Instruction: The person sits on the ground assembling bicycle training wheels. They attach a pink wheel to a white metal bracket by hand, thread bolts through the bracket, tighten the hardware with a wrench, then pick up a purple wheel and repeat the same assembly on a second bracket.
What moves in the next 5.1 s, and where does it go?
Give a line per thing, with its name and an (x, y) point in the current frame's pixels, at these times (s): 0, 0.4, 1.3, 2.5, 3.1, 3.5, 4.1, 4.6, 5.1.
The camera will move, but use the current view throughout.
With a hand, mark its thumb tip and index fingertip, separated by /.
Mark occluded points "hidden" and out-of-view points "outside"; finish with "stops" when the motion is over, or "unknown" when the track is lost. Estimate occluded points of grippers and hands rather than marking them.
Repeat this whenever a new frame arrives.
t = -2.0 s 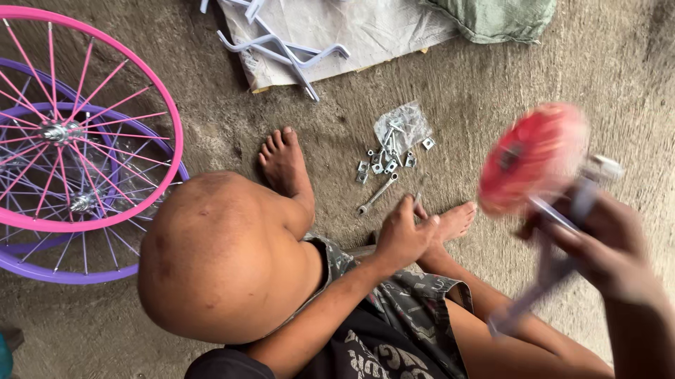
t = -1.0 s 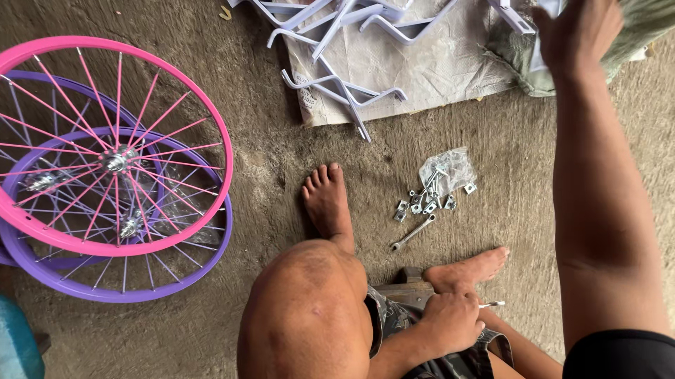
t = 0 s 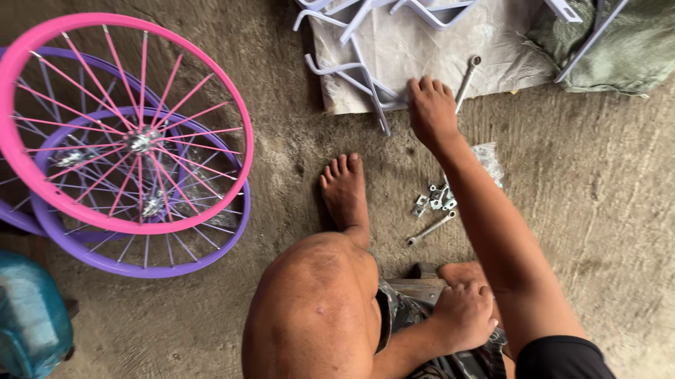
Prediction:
white metal bracket: (397, 102) (477, 164) (477, 207) (491, 256) (452, 234) (444, 274) (449, 326) (435, 307) (430, 305)
purple training wheel: hidden hidden hidden hidden (466, 210) (468, 241) (487, 315) (460, 244) (452, 240)
small silver wrench: (500, 275) (500, 262) (390, 189) (390, 195) stops
silver axle bolt: hidden hidden hidden hidden hidden hidden hidden (479, 206) (493, 259)
left hand: (495, 322)/(482, 292) (483, 299)/(478, 269) (442, 227)/(416, 191) (496, 268)/(490, 269) (460, 241)/(443, 232) (467, 258)/(451, 224) (469, 322)/(472, 278) (430, 241)/(453, 260) (424, 243)/(466, 241)
right hand: (402, 94)/(405, 78) (507, 163)/(503, 160) (490, 182)/(482, 170) (407, 19)/(411, 17) (482, 222)/(481, 210) (486, 260)/(481, 242) (451, 182)/(471, 171) (472, 204)/(473, 198) (492, 267)/(493, 254)

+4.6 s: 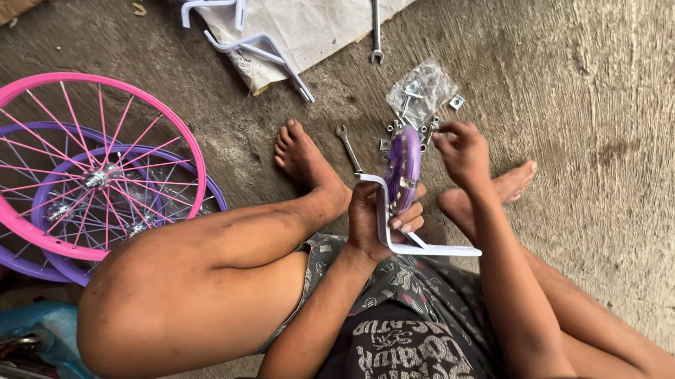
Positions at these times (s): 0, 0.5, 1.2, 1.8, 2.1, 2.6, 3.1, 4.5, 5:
white metal bracket: (395, 242) (389, 241) (404, 223) (419, 216) (421, 202) (421, 221) (419, 225) (413, 221) (407, 215)
purple training wheel: (404, 171) (393, 170) (424, 171) (439, 156) (440, 156) (461, 155) (433, 171) (413, 167) (398, 154)
silver axle bolt: (433, 128) (425, 173) (415, 174) (434, 165) (438, 165) (455, 167) hidden (416, 181) (400, 166)
left hand: (374, 179)/(402, 189) (365, 182)/(409, 166) (408, 194)/(420, 179) (429, 196)/(427, 169) (434, 192)/(422, 163) (433, 195)/(392, 147) (438, 195)/(411, 152) (417, 185)/(405, 163) (401, 174)/(401, 158)
right hand: (424, 128)/(427, 122) (429, 181)/(422, 167) (442, 160)/(440, 149) (451, 156)/(439, 148) (451, 155)/(436, 152) (472, 150)/(462, 138) (452, 157)/(446, 149) (428, 172)/(417, 159) (441, 151)/(420, 143)

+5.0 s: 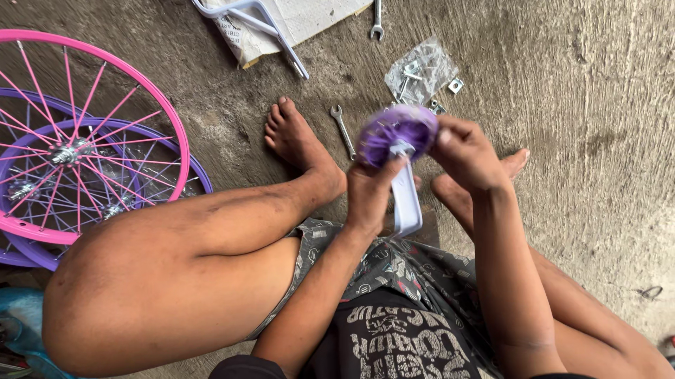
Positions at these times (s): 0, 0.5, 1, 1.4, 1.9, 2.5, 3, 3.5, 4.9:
white metal bracket: (405, 200) (340, 215) (362, 236) (385, 226) (406, 233) (411, 234) (407, 238) stops
purple training wheel: (398, 137) (337, 131) (366, 167) (356, 159) (383, 162) (388, 162) stops
silver axle bolt: (400, 149) (327, 142) (362, 176) (366, 165) (391, 169) (397, 169) hidden hidden hidden
small metal nut: hidden hidden hidden (412, 154) (398, 169) (405, 174) (407, 180) (406, 185) hidden
left hand: (401, 157)/(400, 142) (339, 154)/(356, 150) (368, 187)/(375, 186) (369, 174)/(358, 162) (392, 185)/(375, 160) (390, 182)/(379, 156) stops
right hand: (443, 135)/(421, 126) (391, 110)/(396, 103) (384, 101)/(387, 99) (406, 157)/(411, 145) (401, 183)/(402, 164) (406, 187)/(409, 170) (405, 188)/(411, 174) stops

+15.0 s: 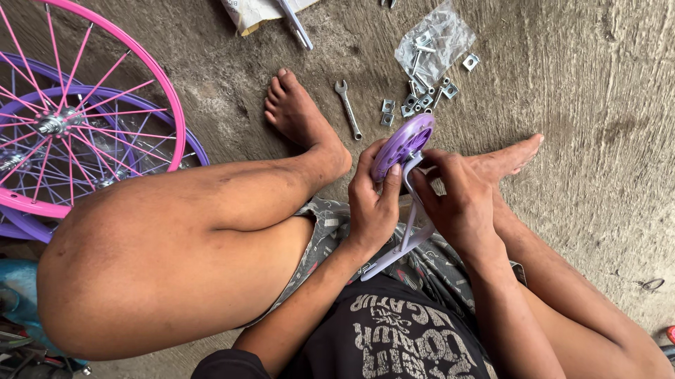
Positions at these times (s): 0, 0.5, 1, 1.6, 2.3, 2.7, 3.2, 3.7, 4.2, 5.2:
white metal bracket: (411, 227) (412, 228) (411, 228) (411, 229) (392, 215) (381, 218) (381, 230) (327, 262) (388, 255) (404, 272)
purple training wheel: (403, 147) (402, 147) (404, 148) (402, 148) (388, 142) (394, 151) (411, 171) (375, 189) (426, 190) (441, 200)
silver ratchet wrench: hidden hidden hidden hidden hidden hidden (423, 124) (435, 153) (489, 213) (467, 208)
silver axle bolt: hidden hidden hidden hidden (392, 152) (392, 163) (392, 173) (392, 186) (425, 196) (444, 209)
small metal nut: hidden hidden hidden hidden (393, 156) (392, 167) (375, 175) (352, 184) (423, 198) (444, 213)
left hand: (397, 165)/(391, 142) (397, 165)/(390, 142) (397, 165)/(390, 141) (396, 166)/(389, 142) (370, 160)/(384, 151) (384, 163)/(392, 156) (396, 190)/(410, 168) (338, 177)/(410, 172) (419, 193)/(413, 172) (447, 226)/(429, 186)
right hand: (414, 173)/(425, 158) (415, 172)/(425, 161) (414, 173)/(425, 159) (414, 173)/(424, 160) (428, 148)/(431, 141) (390, 163)/(392, 147) (406, 119)/(428, 111) (438, 160)/(421, 153) (513, 235)/(497, 195) (481, 223)/(498, 216)

